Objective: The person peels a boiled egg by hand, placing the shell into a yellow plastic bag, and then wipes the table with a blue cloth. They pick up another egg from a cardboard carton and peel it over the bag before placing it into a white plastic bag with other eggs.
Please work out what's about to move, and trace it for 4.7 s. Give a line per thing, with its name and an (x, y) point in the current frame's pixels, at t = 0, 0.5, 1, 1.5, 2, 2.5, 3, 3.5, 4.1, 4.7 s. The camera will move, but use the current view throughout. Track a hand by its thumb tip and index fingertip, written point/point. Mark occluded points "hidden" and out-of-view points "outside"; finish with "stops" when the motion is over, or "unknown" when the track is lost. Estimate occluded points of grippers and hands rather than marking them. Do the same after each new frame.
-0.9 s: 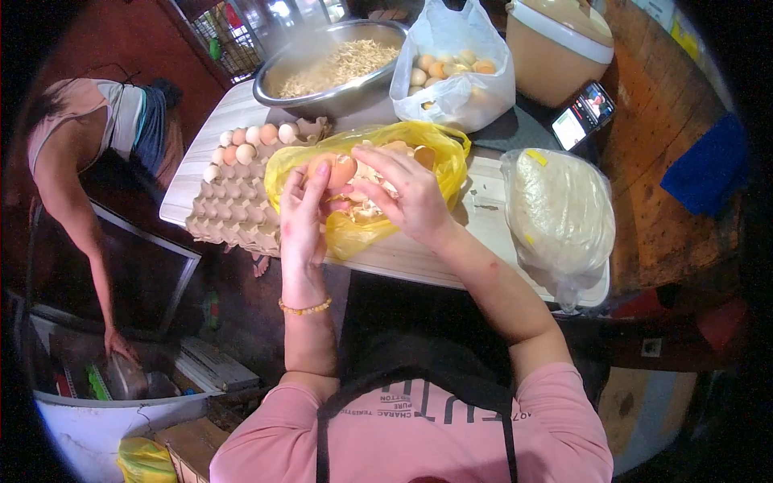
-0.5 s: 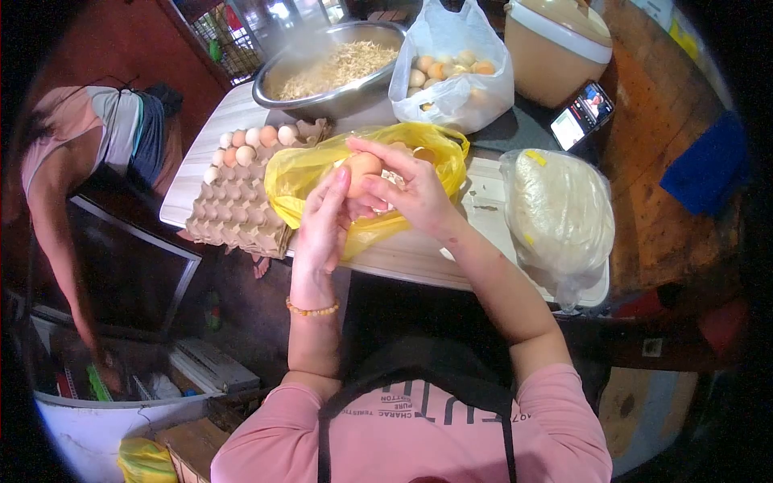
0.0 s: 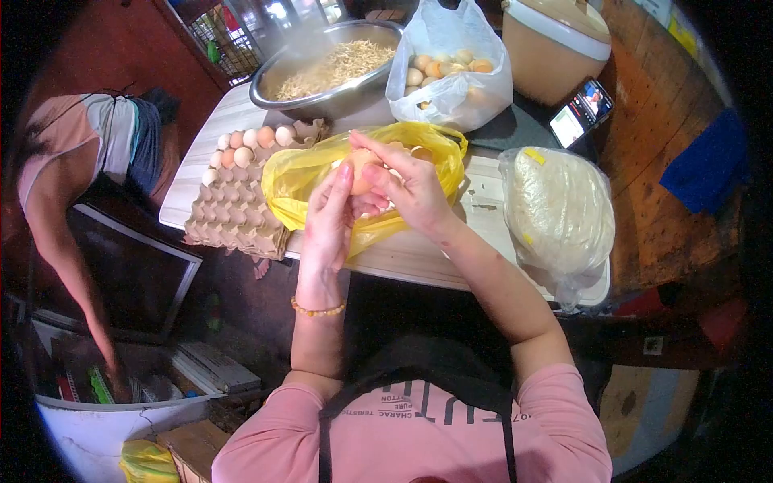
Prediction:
left hand: (342, 163)/(373, 162) (333, 162)/(364, 160) (339, 164)/(371, 168) (340, 166)/(373, 172) (355, 164)/(367, 154) (365, 171)/(358, 152) (344, 166)/(355, 157) (365, 172)/(365, 157) (360, 169)/(360, 155) (364, 179)/(371, 168)
right hand: (364, 171)/(356, 139) (373, 172)/(366, 150) (375, 174)/(374, 155) (388, 149)/(392, 144) (379, 153)/(373, 138) (392, 151)/(384, 143) (398, 141)/(390, 140) (385, 149)/(376, 144) (393, 145)/(382, 142) (380, 153)/(375, 151)

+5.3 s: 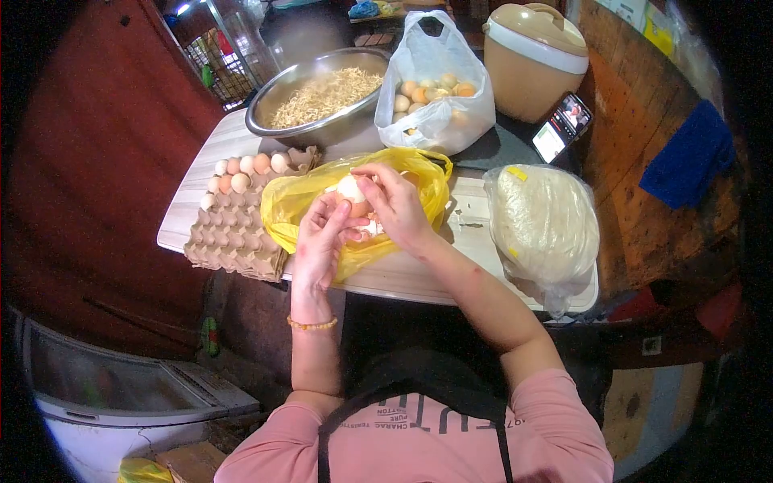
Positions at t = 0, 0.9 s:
left hand: (343, 201)/(349, 188) (326, 190)/(345, 190)

